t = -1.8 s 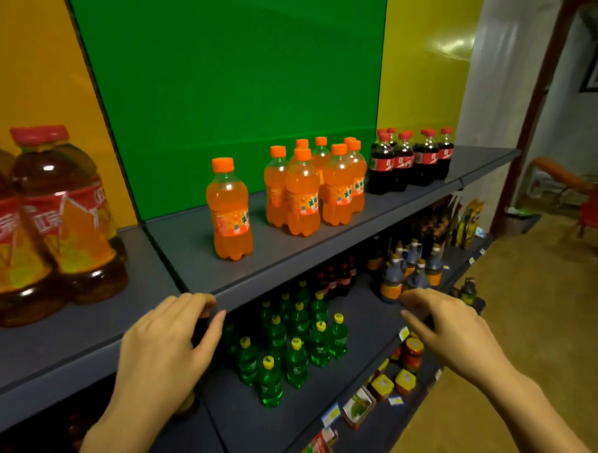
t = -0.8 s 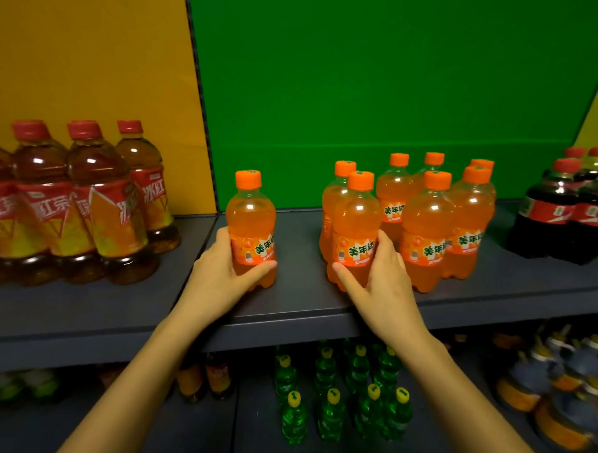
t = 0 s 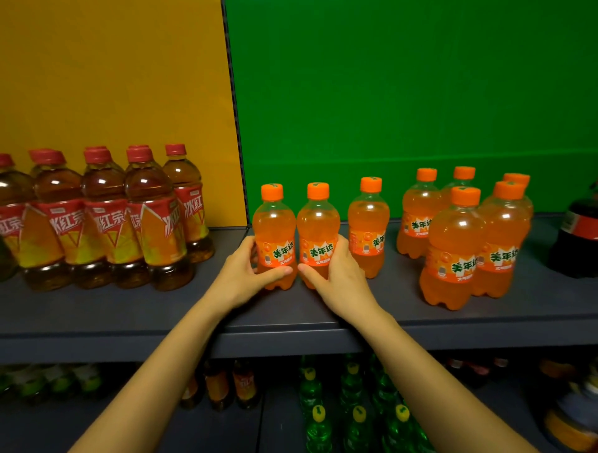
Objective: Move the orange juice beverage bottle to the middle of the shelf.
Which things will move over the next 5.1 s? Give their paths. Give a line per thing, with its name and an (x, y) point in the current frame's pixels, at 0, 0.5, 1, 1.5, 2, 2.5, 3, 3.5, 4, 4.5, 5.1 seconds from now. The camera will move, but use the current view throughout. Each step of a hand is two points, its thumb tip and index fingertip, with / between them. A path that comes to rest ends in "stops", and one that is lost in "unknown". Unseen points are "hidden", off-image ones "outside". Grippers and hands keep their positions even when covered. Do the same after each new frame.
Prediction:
orange soda bottle: (275, 238) (278, 223) (280, 219) (279, 210) stops
orange soda bottle: (318, 236) (315, 221) (316, 217) stops
orange soda bottle: (368, 229) (368, 229) (368, 229) (368, 229) (369, 226) (355, 237) (284, 242) (273, 235) stops
orange soda bottle: (453, 249) (453, 249) (453, 249) (453, 249) (453, 249) (434, 249) (344, 241) (318, 233) stops
left hand: (290, 268)/(275, 234) (291, 248)/(273, 223) (293, 242)/(275, 221) (271, 217)/(266, 204) (390, 256)/(351, 216) (382, 251)/(352, 230) (304, 261)/(288, 227) (287, 257)/(269, 219) (291, 255)/(263, 213) (371, 234)/(367, 226) (444, 239)/(412, 223)
right hand: (298, 263)/(324, 232) (299, 243)/(324, 221) (298, 240)/(326, 218) (298, 256)/(326, 228) (460, 273)/(484, 240) (412, 268)/(454, 227) (324, 260)/(353, 219) (299, 252)/(327, 222) (299, 253)/(328, 223) (428, 239)/(450, 209) (448, 224)/(458, 214)

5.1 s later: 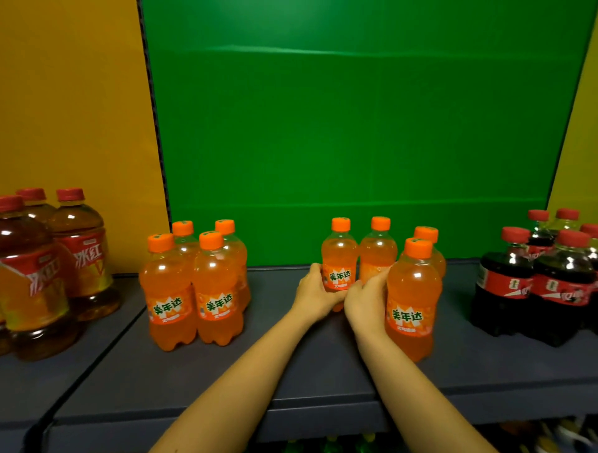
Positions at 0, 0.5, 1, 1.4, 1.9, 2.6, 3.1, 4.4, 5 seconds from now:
orange soda bottle: (339, 263) (290, 265) (280, 264) (280, 265) (279, 264) (272, 253) stops
orange soda bottle: (377, 259) (348, 261) (319, 269) (318, 265) (316, 266) (310, 256) stops
orange soda bottle: (413, 300) (413, 300) (413, 300) (413, 300) (413, 300) (413, 300) (411, 301) (278, 292) (274, 287)
orange soda bottle: (431, 266) (431, 266) (431, 266) (431, 266) (431, 266) (431, 266) (431, 266) (326, 291) (316, 285)
left hand: (361, 294)/(334, 274) (307, 291)/(283, 272) (297, 291)/(272, 271) (295, 291)/(272, 268) (294, 290)/(267, 265) (295, 298)/(255, 259) (442, 353)/(403, 291) (294, 321)/(268, 288) (289, 305)/(263, 283)
right hand: (364, 278)/(378, 266) (330, 285)/(362, 262) (295, 291)/(327, 269) (299, 292)/(328, 268) (299, 295)/(326, 268) (306, 302)/(323, 261) (465, 346)/(458, 332) (326, 317)/(324, 280) (313, 306)/(322, 269)

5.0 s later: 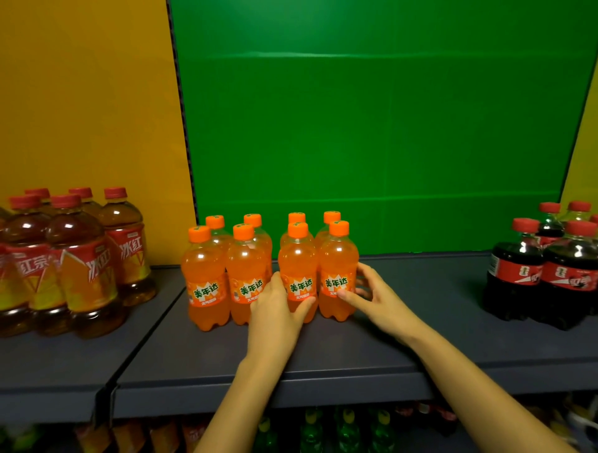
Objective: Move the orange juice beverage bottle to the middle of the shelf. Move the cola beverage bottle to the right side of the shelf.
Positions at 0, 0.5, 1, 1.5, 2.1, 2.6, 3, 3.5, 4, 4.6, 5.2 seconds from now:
small cola bottle: (515, 270) (515, 270) (515, 270) (515, 270) (515, 270) (515, 270) (508, 269) (457, 258) (441, 246) (449, 239) (449, 239)
small cola bottle: (568, 276) (568, 276) (568, 276) (568, 276) (568, 276) (568, 276) (567, 275) (499, 257) (473, 246) stops
small cola bottle: outside outside outside outside outside outside outside outside outside outside (588, 264)
left hand: (314, 289)/(289, 270) (234, 276)/(178, 256) (238, 301)/(224, 258) (231, 305)/(214, 255) (365, 292)/(358, 276) (553, 309)/(513, 258) (537, 293)/(500, 269) (479, 283)/(449, 257) (457, 270)/(434, 247) (490, 248)/(467, 217) outside/(565, 254)
right hand: (336, 290)/(342, 258) (340, 289)/(357, 252) (316, 295)/(331, 252) (319, 295)/(333, 252) (491, 296)/(478, 283) (592, 303)/outside (556, 300)/(588, 260) (490, 277)/(508, 248) (469, 267)/(482, 239) (537, 278)/(536, 246) outside

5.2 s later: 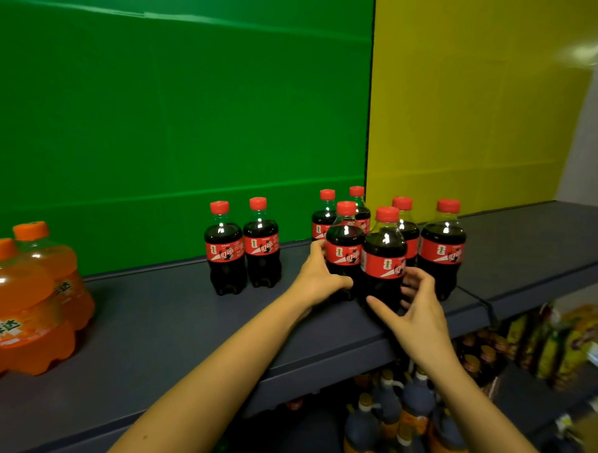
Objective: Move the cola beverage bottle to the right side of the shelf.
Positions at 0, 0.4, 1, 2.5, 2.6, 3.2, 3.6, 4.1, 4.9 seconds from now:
small cola bottle: (345, 251) (320, 249) (232, 270) (223, 269) stops
small cola bottle: (383, 263) (379, 264) (285, 261) (268, 261) stops
small cola bottle: (325, 226) (325, 226) (325, 226) (325, 226) (330, 228) (325, 231) (321, 231) (337, 223) (337, 223)
small cola bottle: (359, 220) (359, 220) (359, 220) (359, 220) (360, 222) (350, 225) (345, 227) (358, 220) (358, 220)
left hand: (352, 282)/(333, 243) (338, 273)/(317, 243) (246, 299)/(234, 260) (338, 262)/(305, 238) (341, 263)/(309, 241) (325, 261)/(302, 253) (315, 263)/(288, 250) (314, 265)/(290, 246) (425, 259)/(387, 241)
right hand: (366, 299)/(401, 267) (358, 293)/(389, 263) (269, 289)/(299, 260) (351, 251)/(363, 234) (350, 251)/(359, 236) (330, 250)/(355, 230) (322, 256)/(345, 230) (325, 264)/(342, 237) (427, 279)/(447, 226)

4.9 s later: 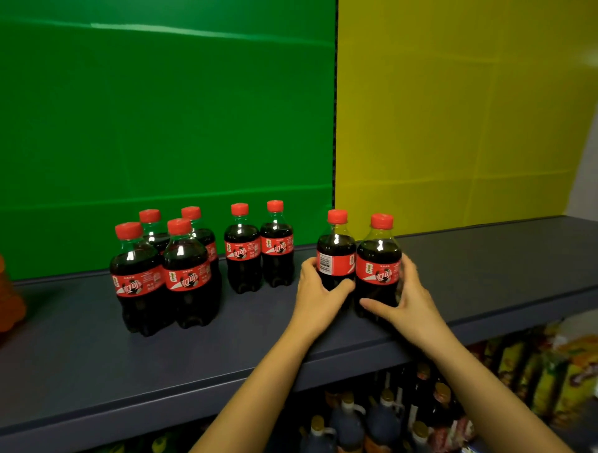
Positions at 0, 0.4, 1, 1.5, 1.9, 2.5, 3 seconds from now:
small cola bottle: (335, 261) (330, 262) (252, 268) (242, 268) stops
small cola bottle: (377, 269) (378, 263) (292, 261) (282, 261) stops
left hand: (356, 280)/(327, 257) (348, 284)/(319, 257) (262, 294)/(238, 262) (253, 289)/(222, 250) (252, 289)/(218, 248) (169, 289)/(90, 253) (174, 301)/(150, 262)
right hand: (357, 302)/(388, 245) (361, 292)/(384, 250) (277, 293)/(299, 250) (267, 293)/(288, 251) (264, 291)/(285, 251) (262, 283)/(300, 236) (256, 284)/(274, 243)

